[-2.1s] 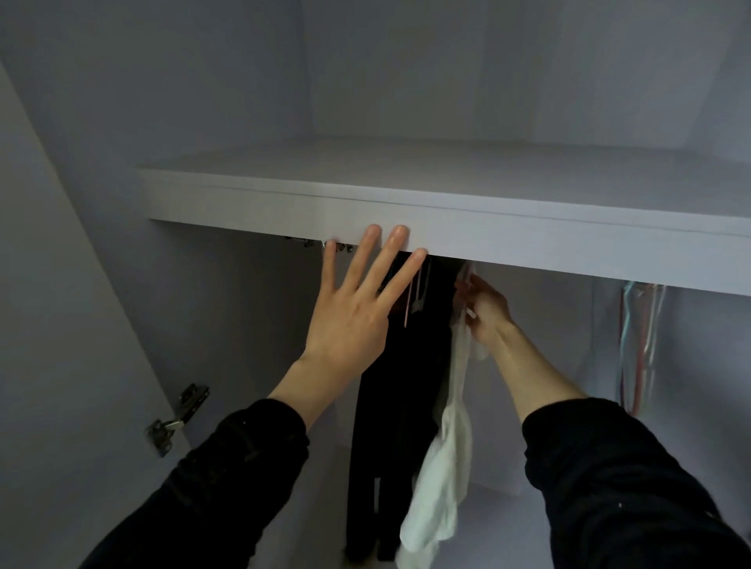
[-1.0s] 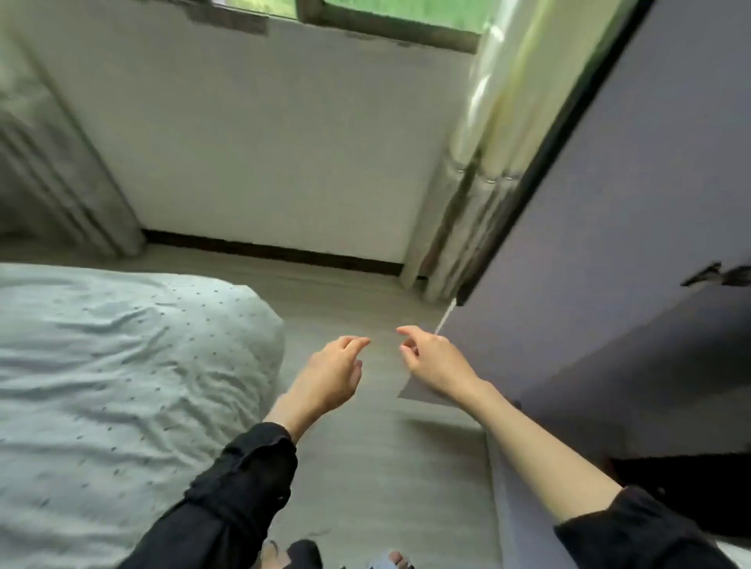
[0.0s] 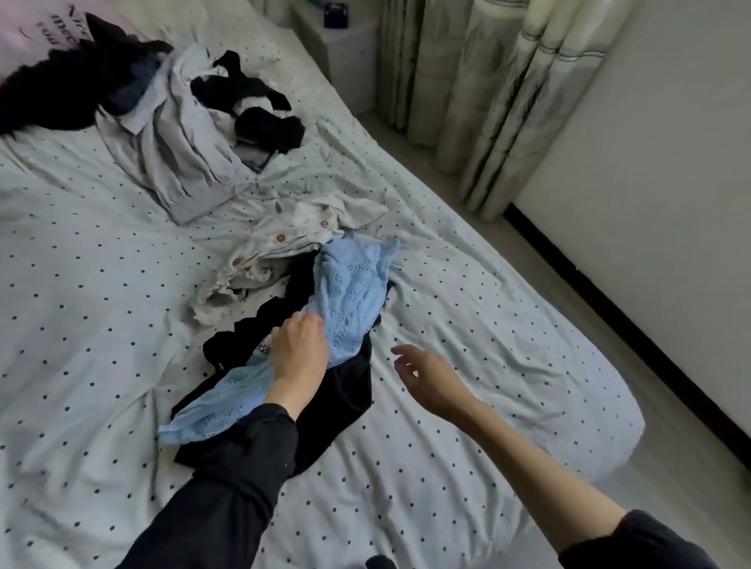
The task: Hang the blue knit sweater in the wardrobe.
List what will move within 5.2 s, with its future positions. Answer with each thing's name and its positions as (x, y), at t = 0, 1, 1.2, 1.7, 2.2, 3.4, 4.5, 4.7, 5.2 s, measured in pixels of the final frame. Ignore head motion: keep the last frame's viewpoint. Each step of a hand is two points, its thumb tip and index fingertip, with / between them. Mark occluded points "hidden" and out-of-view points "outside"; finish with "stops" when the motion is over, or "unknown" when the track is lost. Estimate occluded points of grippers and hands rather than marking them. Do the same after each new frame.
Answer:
blue knit sweater: (329, 317) outside outside hidden hidden hidden hidden hidden hidden
left hand: (316, 322)/(313, 314) outside outside unknown
right hand: (398, 360)/(390, 350) outside outside unknown

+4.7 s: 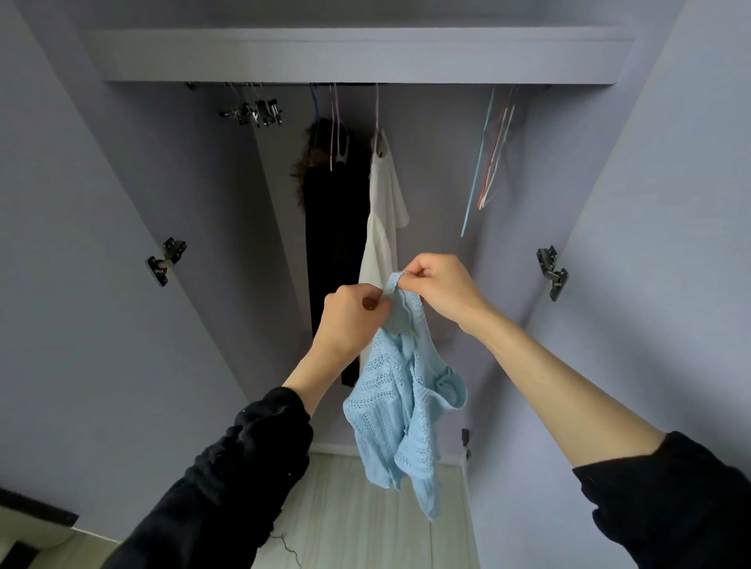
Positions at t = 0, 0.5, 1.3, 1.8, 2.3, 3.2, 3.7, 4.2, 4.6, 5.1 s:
blue knit sweater: (401, 393) (366, 381) (368, 373) (361, 369) (346, 404) (389, 331) (357, 308) (342, 309) (351, 306) (345, 317)
light blue hanger: (475, 174) (475, 174) (475, 174) (475, 174) (475, 174) (475, 174) (468, 170) (450, 166) (447, 179) (451, 251)
left hand: (385, 297)/(384, 313) (356, 258)/(364, 273) (291, 283)/(297, 280) (274, 289)/(277, 290) (274, 320)/(267, 328) (321, 273)/(328, 265) (335, 249)/(342, 244) (321, 252)/(333, 243) (334, 245)/(345, 241) (324, 251)/(335, 246)
right hand: (397, 280)/(402, 284) (398, 352)/(396, 344) (463, 305)/(458, 308) (467, 279)/(457, 273) (462, 325)/(466, 320) (461, 259)/(456, 265) (444, 202)/(453, 207) (444, 171)/(444, 162) (440, 197)/(438, 184) (461, 223)/(447, 235)

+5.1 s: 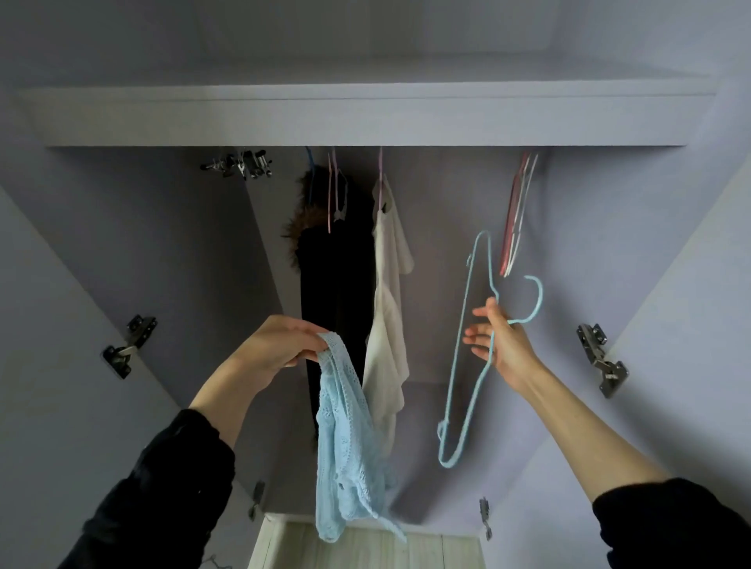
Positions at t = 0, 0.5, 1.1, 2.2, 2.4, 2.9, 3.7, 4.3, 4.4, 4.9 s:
blue knit sweater: (347, 440) (320, 483) (302, 466) (342, 441) (346, 435) (329, 427) (301, 440) (255, 442) (250, 441) (304, 450)
light blue hanger: (479, 340) (465, 362) (436, 407) (444, 372) (419, 378) (395, 358) (325, 331) (290, 320) (267, 326) (250, 362)
left hand: (320, 348)/(333, 341) (288, 356)/(288, 362) (289, 364)/(289, 372) (339, 333)/(342, 339) (372, 324)/(373, 333) (360, 310)/(362, 313) (277, 300)/(281, 299) (239, 297)/(252, 292) (211, 305)/(225, 298) (195, 356)/(208, 346)
right hand: (487, 300)/(470, 313) (487, 310)/(476, 355) (446, 358)/(467, 396) (417, 316)/(433, 349) (388, 312)/(407, 357) (391, 286)/(402, 308) (422, 449)/(418, 416) (348, 457)/(345, 427) (366, 450)/(367, 424) (440, 359)/(454, 361)

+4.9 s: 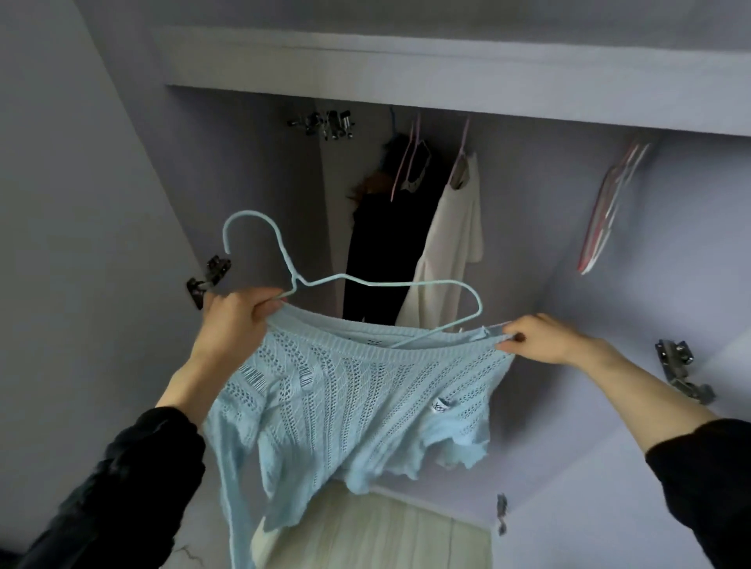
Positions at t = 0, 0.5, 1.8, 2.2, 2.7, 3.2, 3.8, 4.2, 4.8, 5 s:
blue knit sweater: (352, 405) (382, 393) (387, 392) (416, 382) (423, 352) (398, 372) (425, 372) (421, 384) (419, 384) (424, 391)
light blue hanger: (323, 311) (350, 297) (395, 300) (430, 307) (486, 259) (476, 283) (454, 274) (441, 283) (464, 277) (438, 285)
left hand: (269, 298)/(281, 292) (302, 280)/(310, 275) (360, 284)/(369, 283) (296, 270)/(306, 270) (299, 287)/(289, 303) (276, 266)/(277, 266) (336, 294)/(336, 300) (360, 305)/(349, 297) (319, 296)/(324, 293) (340, 307)/(349, 304)
right hand: (496, 346)/(509, 351) (528, 342)/(547, 348) (447, 310)/(450, 306) (484, 303)/(478, 298) (530, 271)/(523, 267) (519, 286)/(518, 288) (494, 272)/(519, 293) (487, 281)/(490, 290) (508, 283)/(520, 303) (485, 284)/(498, 301)

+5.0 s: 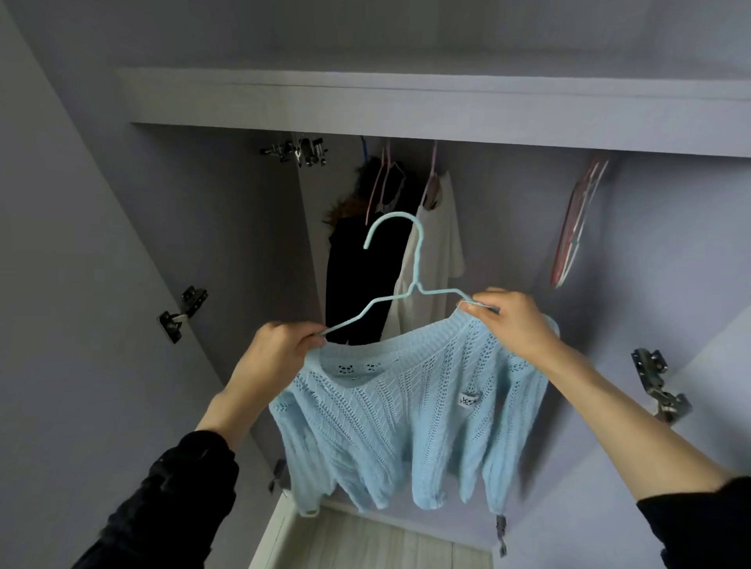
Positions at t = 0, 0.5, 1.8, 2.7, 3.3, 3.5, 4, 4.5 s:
blue knit sweater: (405, 417) (385, 407) (541, 486) (470, 358) (457, 312) (459, 310) (463, 322) (449, 318)
light blue hanger: (413, 307) (388, 299) (540, 366) (496, 231) (477, 200) (478, 201) (477, 209) (478, 192)
left hand: (316, 335)/(325, 331) (290, 317)/(301, 313) (414, 320)/(420, 276) (426, 211)/(461, 162) (413, 181)/(450, 118) (411, 181)/(450, 117) (405, 191)/(445, 123) (303, 315)/(312, 265)
right hand: (460, 304)/(474, 320) (501, 318)/(500, 311) (531, 345)/(538, 366) (490, 250)/(485, 230) (473, 186)/(470, 178) (473, 189)/(471, 181) (465, 203)/(469, 195) (351, 292)/(344, 273)

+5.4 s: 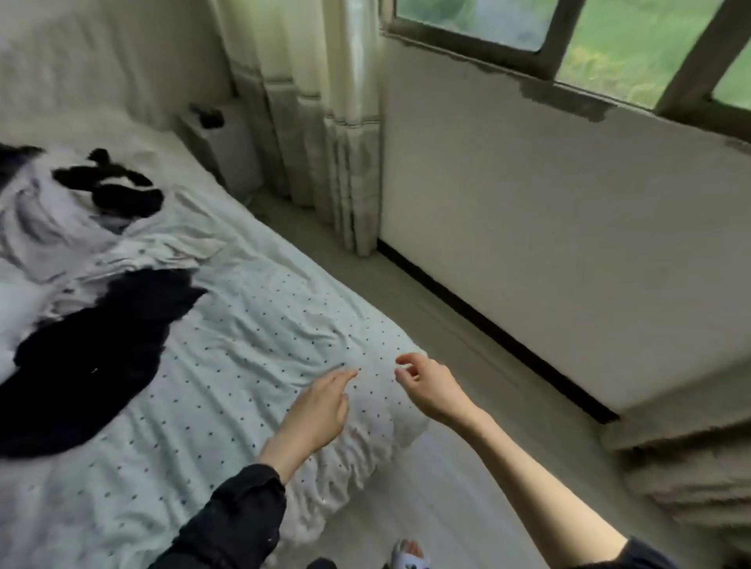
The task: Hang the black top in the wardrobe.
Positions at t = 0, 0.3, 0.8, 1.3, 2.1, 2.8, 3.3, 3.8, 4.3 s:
plain black top: (76, 405) (76, 405) (76, 405) (76, 405) (182, 342) (194, 319) (229, 322) (235, 327) (272, 347)
black garment with blue print: (123, 311) (123, 311) (123, 311) (111, 320) (108, 351) stops
left hand: (344, 388)/(356, 363) (227, 391)/(233, 367) (83, 375)/(84, 356) (72, 334)/(70, 332) (163, 372)/(167, 353) (203, 285)/(200, 295) (201, 358)/(208, 334) (213, 364)/(223, 355) (376, 375)/(393, 380)
right hand: (395, 366)/(394, 358) (285, 357)/(285, 355) (158, 337)/(156, 341) (145, 312)/(143, 317) (224, 332)/(222, 340) (247, 308)/(244, 314) (251, 343)/(268, 345) (258, 347)/(256, 349) (393, 412)/(389, 400)

